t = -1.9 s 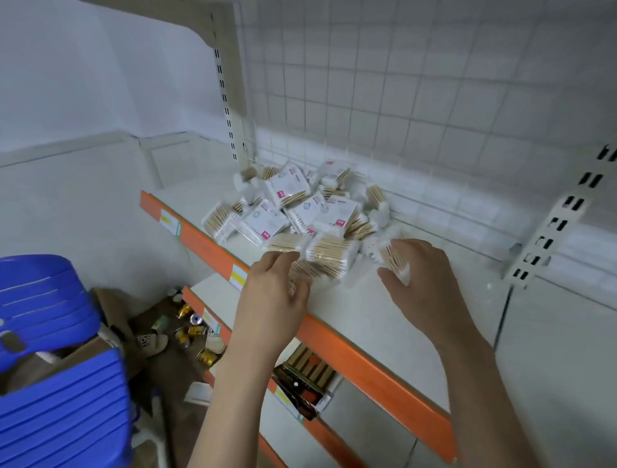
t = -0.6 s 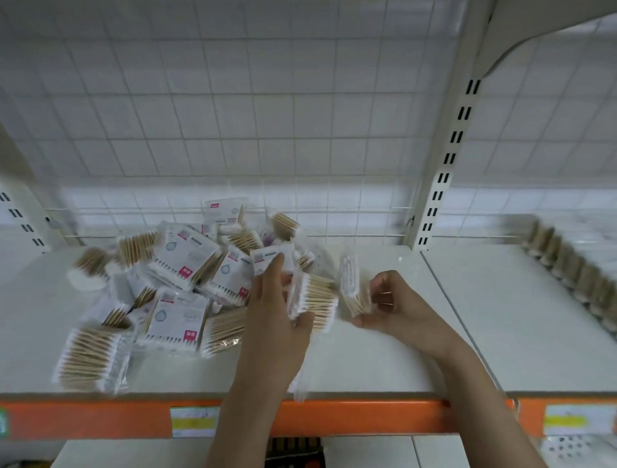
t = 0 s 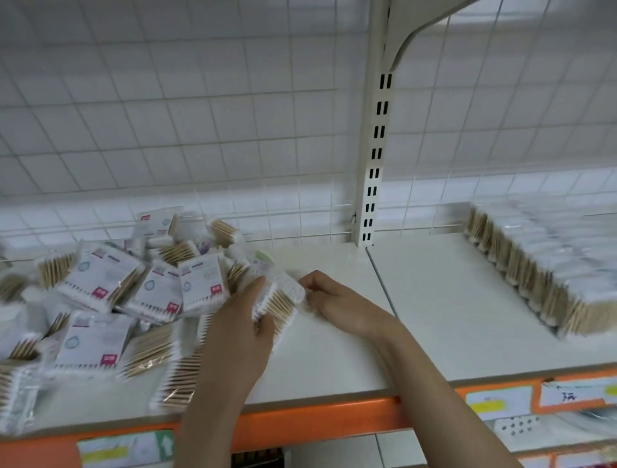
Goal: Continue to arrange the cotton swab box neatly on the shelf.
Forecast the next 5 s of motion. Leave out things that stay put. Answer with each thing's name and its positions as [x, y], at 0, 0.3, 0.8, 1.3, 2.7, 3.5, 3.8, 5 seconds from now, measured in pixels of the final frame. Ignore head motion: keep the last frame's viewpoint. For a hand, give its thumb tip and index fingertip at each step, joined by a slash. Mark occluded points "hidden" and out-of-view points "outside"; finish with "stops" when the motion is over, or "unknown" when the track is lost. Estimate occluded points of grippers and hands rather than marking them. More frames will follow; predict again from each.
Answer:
cotton swab pack: [287, 285] [303, 282] [388, 247] [453, 210] hidden hidden hidden hidden
cotton swab pack: [275, 309] [283, 303] [359, 275] [417, 249] [458, 229] stops
cotton swab pack: [204, 330] [204, 330] [204, 330] [204, 330] [204, 330] [204, 330] [204, 330] [237, 323]
left hand: [268, 305]/[262, 265] [277, 305]/[272, 263] [362, 275]/[351, 239] [409, 252]/[416, 219] [457, 220]/[450, 206] [333, 238]/[326, 227] [233, 258]/[235, 235] [204, 273]/[209, 258]
right hand: [305, 293]/[295, 296] [313, 269]/[301, 282] [400, 259]/[394, 233] [470, 196]/[452, 183] [514, 191]/[496, 178] [369, 227]/[355, 214] [292, 261]/[279, 249] [244, 326]/[256, 299]

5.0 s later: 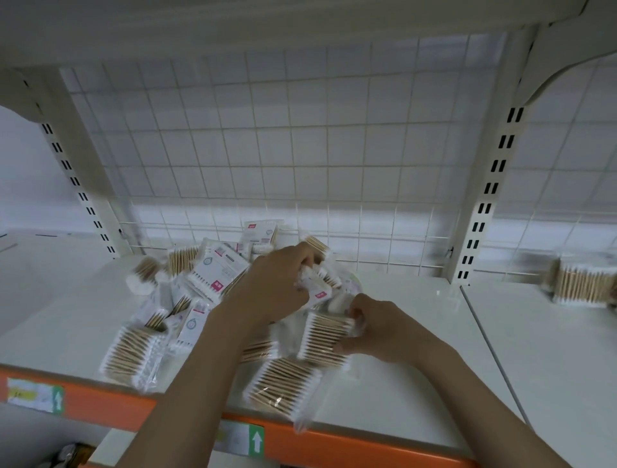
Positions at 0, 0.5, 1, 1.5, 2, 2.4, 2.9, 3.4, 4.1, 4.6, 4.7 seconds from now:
cotton swab pack: [326, 339] [435, 317] [576, 316] outside [608, 295] outside hidden hidden hidden hidden hidden
cotton swab pack: [314, 288] [394, 278] [523, 290] [545, 309] [554, 336] [603, 319] [600, 305] [595, 303] stops
left hand: [305, 285]/[313, 271] [386, 283]/[387, 262] [513, 305]/[534, 265] [545, 325]/[548, 311] [547, 339]/[557, 310] [596, 314]/[597, 286] [596, 297]/[594, 271] [596, 294]/[577, 260] [305, 330]/[303, 307] [242, 333]/[249, 315] [256, 327]/[262, 315]
right hand: [334, 343]/[347, 319] [440, 313]/[441, 281] [578, 308]/[570, 288] outside/[607, 243] outside/[576, 262] outside outside outside [398, 337]/[392, 310] [291, 374]/[306, 331] [288, 383]/[309, 336]

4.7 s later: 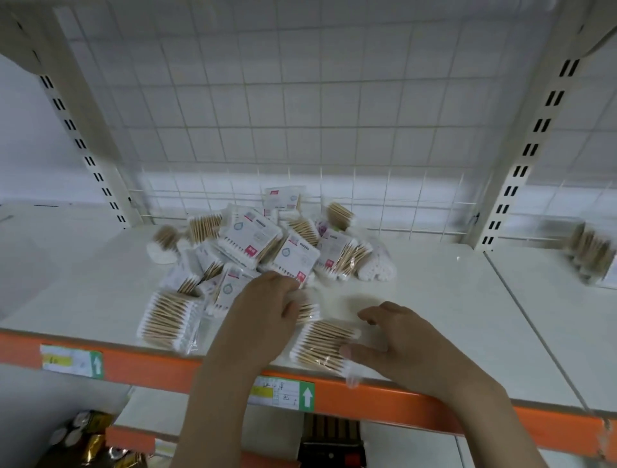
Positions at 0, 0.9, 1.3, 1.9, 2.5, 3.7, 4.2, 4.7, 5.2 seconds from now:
cotton swab pack: [325, 346] [362, 341] [516, 314] outside outside hidden hidden hidden hidden
cotton swab pack: [305, 310] [331, 294] [438, 291] [575, 310] outside hidden hidden hidden hidden
left hand: [298, 290]/[301, 279] [343, 298]/[343, 256] [448, 290]/[452, 264] [586, 308]/[592, 283] outside [574, 276]/[548, 235] [369, 286]/[354, 262] [328, 248]/[342, 227] [332, 255]/[340, 227]
right hand: [337, 342]/[348, 299] [373, 340]/[385, 317] [522, 312]/[528, 282] outside outside outside/[609, 252] [423, 273]/[407, 251] [376, 231]/[379, 219] [366, 230]/[367, 238]

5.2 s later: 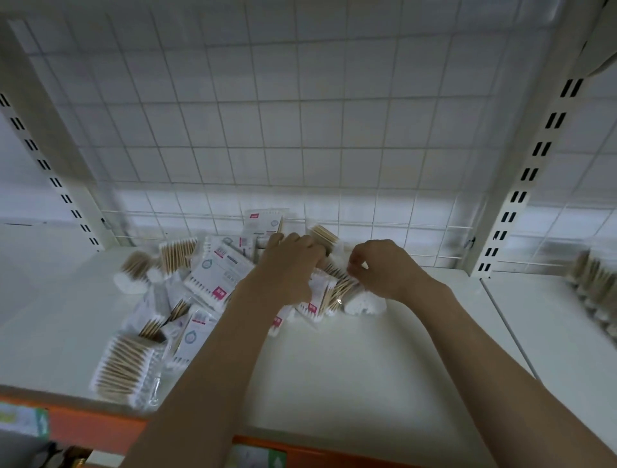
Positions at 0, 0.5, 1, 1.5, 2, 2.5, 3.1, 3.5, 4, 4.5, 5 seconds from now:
cotton swab pack: [342, 288] [383, 261] [582, 348] outside outside outside outside outside hidden hidden hidden
cotton swab pack: [318, 292] [333, 270] [485, 317] [588, 344] outside outside outside outside outside outside outside
left hand: [314, 288]/[324, 256] [328, 267]/[338, 232] [475, 328]/[486, 298] [575, 356]/[562, 333] outside outside outside outside outside outside [527, 363]/[494, 330]
right hand: [351, 260]/[353, 268] [417, 228]/[408, 237] outside/[614, 331] outside outside outside outside outside outside outside [577, 340]/[545, 316]

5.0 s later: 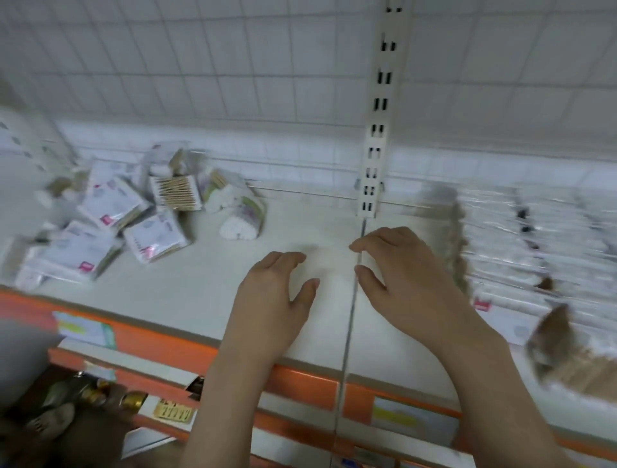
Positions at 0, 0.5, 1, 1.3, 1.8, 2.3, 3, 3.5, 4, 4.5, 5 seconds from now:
cotton swab pack: [155, 234] [155, 234] [156, 238] [164, 245] [178, 226] [291, 255] [485, 337] [500, 335] [500, 341] stops
cotton swab pack: [113, 204] [113, 204] [121, 202] [133, 210] [129, 195] [244, 207] [409, 285] [410, 306] [411, 279] [429, 207] [437, 206]
left hand: [316, 278]/[306, 251] [135, 242]/[133, 220] [110, 215]/[88, 190] [124, 223]/[103, 199] [110, 208]/[93, 185] [221, 219]/[229, 199] [412, 264]/[424, 246] [404, 288]/[418, 255] [402, 263]/[415, 238] [423, 191]/[429, 174] [423, 188]/[432, 181]
right hand: [357, 260]/[347, 241] [189, 238]/[189, 220] [149, 238]/[155, 209] [153, 247]/[162, 219] [176, 232]/[163, 208] [299, 270]/[299, 246] [501, 343]/[506, 325] [532, 359]/[533, 319] [510, 304]/[509, 253] [518, 237]/[512, 214] [510, 233]/[505, 210]

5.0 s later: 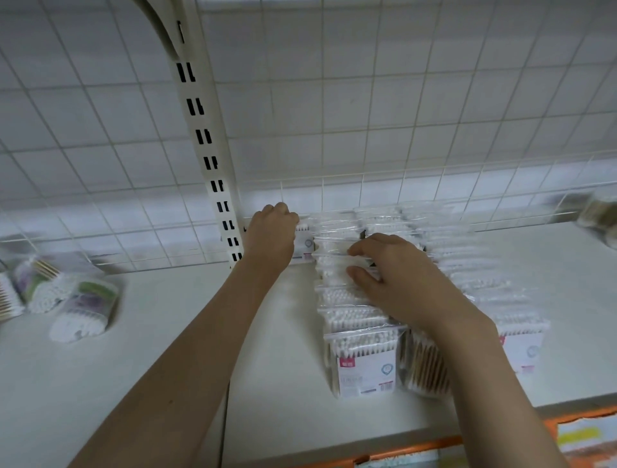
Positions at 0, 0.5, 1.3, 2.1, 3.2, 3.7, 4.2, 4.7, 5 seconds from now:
cotton swab pack: [44, 268] [44, 268] [44, 268] [40, 268] [208, 272] [275, 251] [289, 251] [304, 251] hidden
cotton swab pack: outside outside outside outside [124, 284] [197, 303] [224, 307] [286, 266] [296, 260]
left hand: [284, 228]/[291, 219] [248, 260]/[256, 231] outside outside [92, 279]/[102, 249] [173, 297]/[178, 273] [200, 296]/[211, 273] [263, 259]/[278, 234] [274, 244]/[291, 225]
right hand: [346, 259]/[342, 239] [289, 261]/[285, 241] [12, 291]/[24, 264] [45, 283]/[48, 251] [221, 267]/[216, 252] [302, 237]/[277, 225] [305, 223]/[286, 214] [322, 207]/[317, 198] [330, 218]/[325, 206]

